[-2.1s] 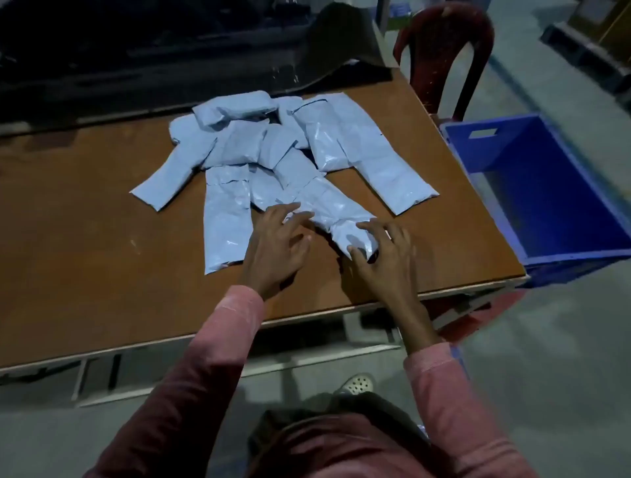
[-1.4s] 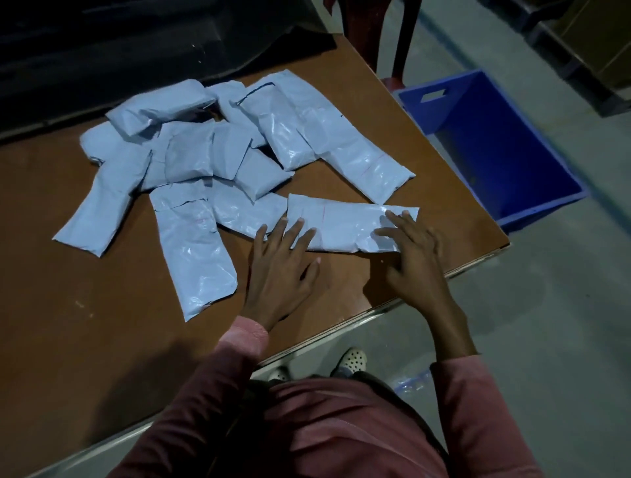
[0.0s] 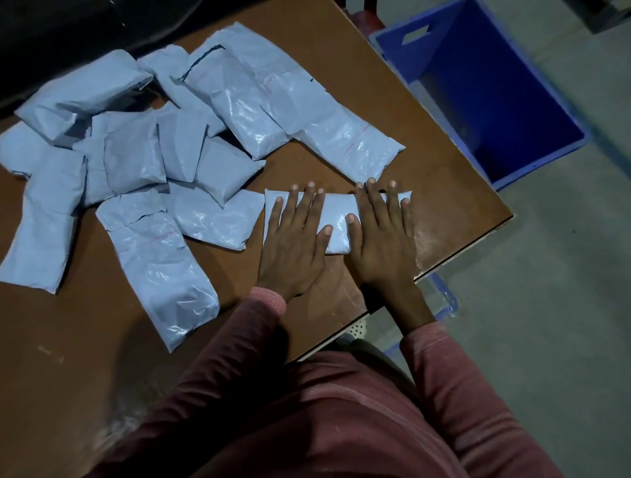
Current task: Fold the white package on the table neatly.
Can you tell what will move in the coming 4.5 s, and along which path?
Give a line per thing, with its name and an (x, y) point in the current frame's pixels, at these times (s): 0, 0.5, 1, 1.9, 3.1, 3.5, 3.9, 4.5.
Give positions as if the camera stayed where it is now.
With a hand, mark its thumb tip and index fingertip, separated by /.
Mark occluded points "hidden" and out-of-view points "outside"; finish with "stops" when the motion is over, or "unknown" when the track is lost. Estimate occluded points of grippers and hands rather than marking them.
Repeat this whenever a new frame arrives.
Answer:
white plastic mailer package: (337, 223) (338, 223) (337, 223) (328, 233) (331, 234) (330, 234) (329, 237) (326, 251)
left hand: (324, 225)/(317, 190) (325, 226)/(315, 193) (328, 226)/(319, 193) (265, 275)/(289, 244) (319, 229)/(310, 197) (320, 230)/(313, 197) (313, 244)/(301, 206) (313, 265)/(312, 227)
right hand: (357, 216)/(368, 185) (355, 217)/(366, 186) (351, 219)/(361, 187) (388, 269)/(367, 231) (348, 218)/(354, 191) (344, 220)/(344, 189) (353, 232)/(363, 204) (341, 252)/(344, 218)

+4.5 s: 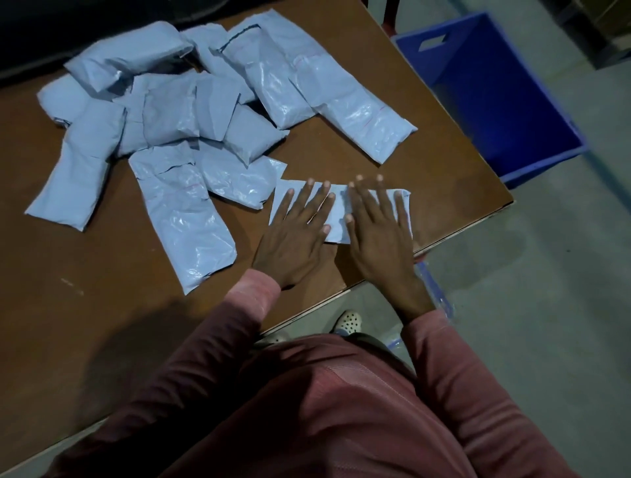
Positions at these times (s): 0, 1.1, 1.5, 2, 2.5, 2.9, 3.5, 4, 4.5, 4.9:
left hand: (326, 225)/(328, 191) (324, 218)/(320, 194) (316, 247)/(302, 209) (304, 243)/(302, 213) (296, 260)/(299, 243) (320, 229)/(323, 202) (321, 229)/(325, 198) (328, 234)/(330, 203) (331, 235)/(333, 202) (311, 241)/(308, 198)
right hand: (354, 214)/(358, 184) (355, 215)/(381, 196) (356, 248)/(386, 220) (337, 239)/(352, 215) (284, 204)/(278, 194) (359, 216)/(365, 197) (358, 219)/(366, 194) (350, 225)/(361, 201) (350, 223)/(359, 199) (355, 240)/(379, 187)

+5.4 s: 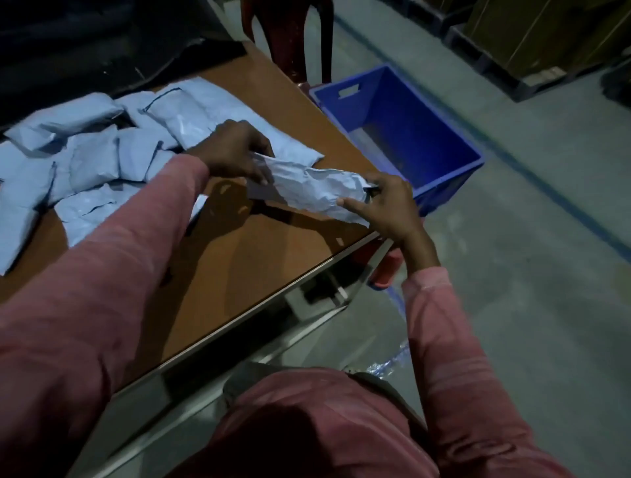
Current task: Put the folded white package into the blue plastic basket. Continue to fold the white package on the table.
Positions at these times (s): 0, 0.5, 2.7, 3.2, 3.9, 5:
white plastic mailer package: (311, 188) (374, 133) (347, 148) hidden hidden hidden
white plastic mailer package: (273, 141) (273, 141) (273, 141) (273, 141) (273, 145) (258, 200)
left hand: (267, 187)/(269, 168) (332, 112)/(342, 101) (341, 131)/(342, 135) (300, 88)/(295, 71) (212, 188)/(202, 166) (244, 198)/(233, 190)
right hand: (338, 198)/(347, 187) (400, 151)/(409, 142) (359, 131)/(347, 143) (343, 83)/(334, 83) (252, 161)/(254, 141) (275, 178)/(268, 162)

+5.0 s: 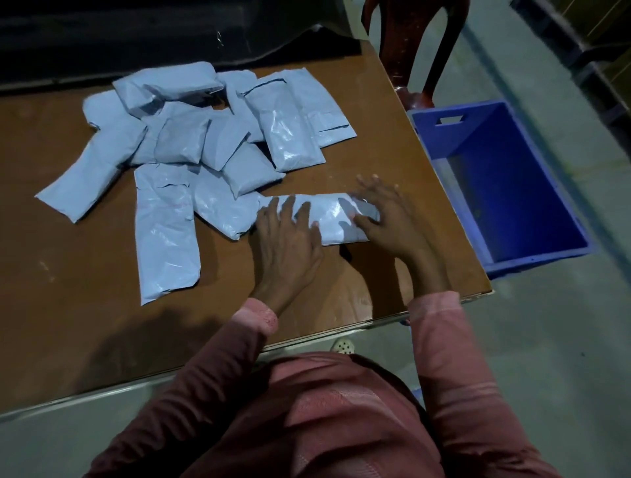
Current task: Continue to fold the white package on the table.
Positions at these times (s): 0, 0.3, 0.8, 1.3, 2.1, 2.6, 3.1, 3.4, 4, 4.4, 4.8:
white plastic mailer package: (323, 219) (327, 221) (328, 225) (329, 231) (328, 225) (330, 223) (328, 217) (327, 218) (323, 219) stops
left hand: (313, 223)/(304, 207) (336, 228)/(329, 200) (324, 232)/(320, 201) (323, 233)/(318, 202) (313, 244)/(311, 214) (321, 227)/(318, 198) (320, 224)/(316, 196) (320, 230)/(313, 198) (315, 232)/(299, 199) (296, 255)/(278, 223) (296, 227)/(281, 199)
right hand: (352, 212)/(349, 190) (354, 222)/(357, 198) (345, 226)/(349, 199) (344, 227)/(349, 200) (339, 234)/(338, 212) (342, 220)/(345, 195) (340, 220)/(346, 193) (338, 224)/(335, 196) (339, 222)/(329, 197) (305, 225)/(285, 206) (318, 210)/(306, 188)

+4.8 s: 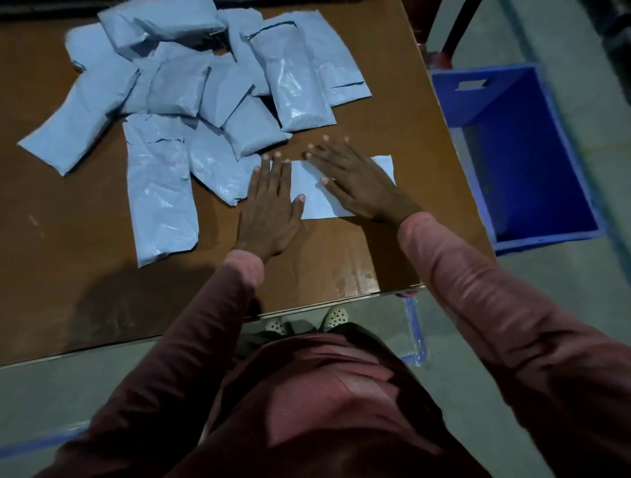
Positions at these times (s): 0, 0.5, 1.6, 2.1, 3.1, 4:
white plastic mailer package: (323, 188) (324, 187) (338, 197) (339, 196) (336, 196) (390, 182)
left hand: (300, 194)/(286, 162) (302, 194)/(286, 161) (343, 221)/(340, 187) (347, 220)/(339, 193) (332, 210)/(329, 176) (380, 180)/(382, 151)
right hand: (325, 177)/(313, 152) (353, 168)/(349, 143) (367, 210)/(368, 190) (367, 212)/(366, 197) (351, 202)/(352, 174) (397, 186)/(418, 179)

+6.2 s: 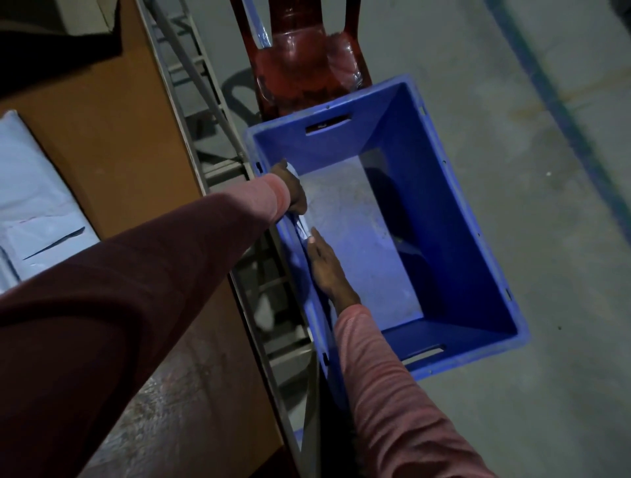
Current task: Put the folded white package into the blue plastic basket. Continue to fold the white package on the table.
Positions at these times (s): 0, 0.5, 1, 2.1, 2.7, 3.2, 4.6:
white plastic mailer package: (301, 219) (309, 244) hidden hidden hidden hidden hidden
right hand: (310, 234)/(314, 228) (325, 229)/(330, 218) (51, 411)/(74, 353) outside outside outside outside/(10, 445)

